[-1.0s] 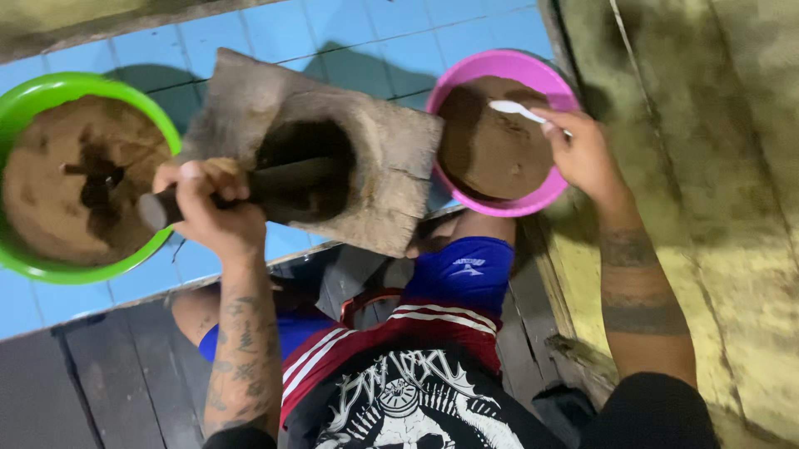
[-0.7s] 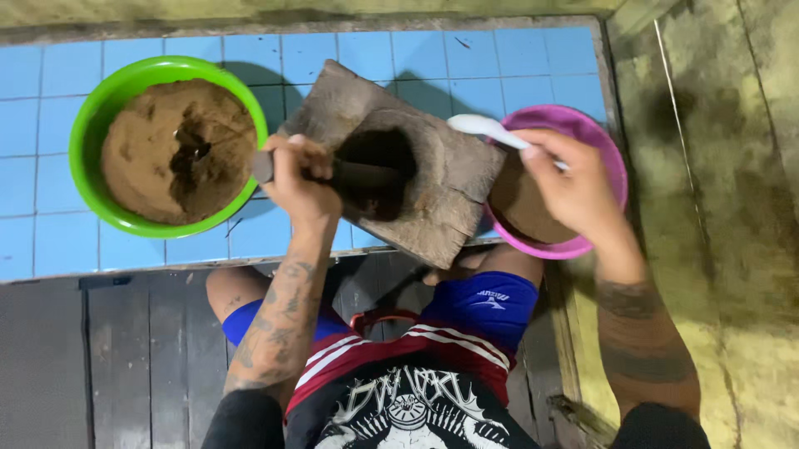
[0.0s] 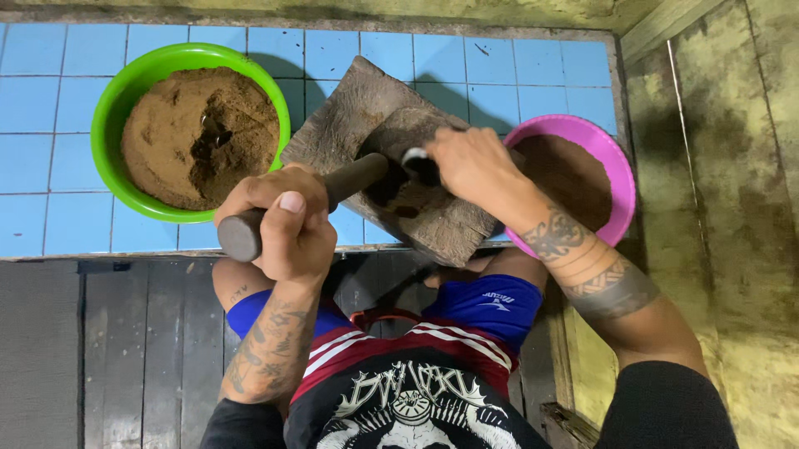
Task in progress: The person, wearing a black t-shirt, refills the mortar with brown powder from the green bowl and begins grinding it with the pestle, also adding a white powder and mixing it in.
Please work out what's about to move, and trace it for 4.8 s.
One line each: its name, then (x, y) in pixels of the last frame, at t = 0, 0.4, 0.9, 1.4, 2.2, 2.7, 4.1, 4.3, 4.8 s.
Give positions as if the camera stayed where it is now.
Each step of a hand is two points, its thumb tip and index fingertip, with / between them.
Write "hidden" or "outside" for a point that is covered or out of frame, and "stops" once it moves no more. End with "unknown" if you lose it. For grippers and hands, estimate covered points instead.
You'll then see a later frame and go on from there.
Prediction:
dark wooden pestle: (318, 197) (325, 202) (326, 196) (353, 168) (348, 169) (353, 170) (365, 193) (347, 202) (336, 203)
white plastic spoon: (424, 156) (425, 184) (441, 195) (509, 158) (613, 174) (462, 148) (404, 178) (422, 149) (427, 192)
left hand: (300, 204)/(296, 219) (313, 208)/(309, 227) (309, 194)/(303, 214) (334, 134)/(332, 162) (319, 133)/(318, 157) (337, 136)/(336, 154) (386, 182)/(369, 213) (360, 200)/(342, 227) (341, 198)/(323, 222)
right hand: (442, 158)/(440, 167) (434, 183)/(447, 200) (463, 181)/(456, 185) (545, 157)/(526, 159) (626, 189)/(615, 178) (487, 158)/(474, 151) (422, 164)/(414, 173) (443, 168)/(444, 160) (439, 172)/(447, 188)

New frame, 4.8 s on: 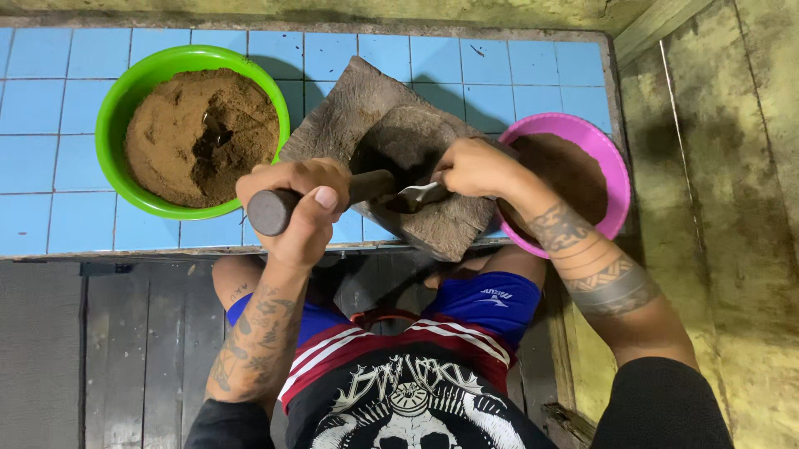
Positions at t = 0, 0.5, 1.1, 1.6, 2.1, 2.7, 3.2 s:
dark wooden pestle: (332, 195) (329, 172) (342, 163) (342, 162) (341, 161) (345, 171) (316, 183)
white plastic spoon: (423, 190) (450, 178) (588, 160) (595, 173) (590, 173) (431, 161) (409, 191)
left hand: (337, 190)/(321, 213) (309, 149)/(302, 176) (310, 137)/(304, 154) (307, 131)/(303, 154) (312, 132)/(307, 154) (328, 151)/(322, 177) (291, 187)/(287, 206)
right hand: (435, 169)/(442, 186) (484, 164)/(468, 168) (626, 162)/(607, 161) (615, 180)/(607, 174) (605, 180)/(597, 174) (445, 168)/(443, 176) (416, 187)/(432, 206)

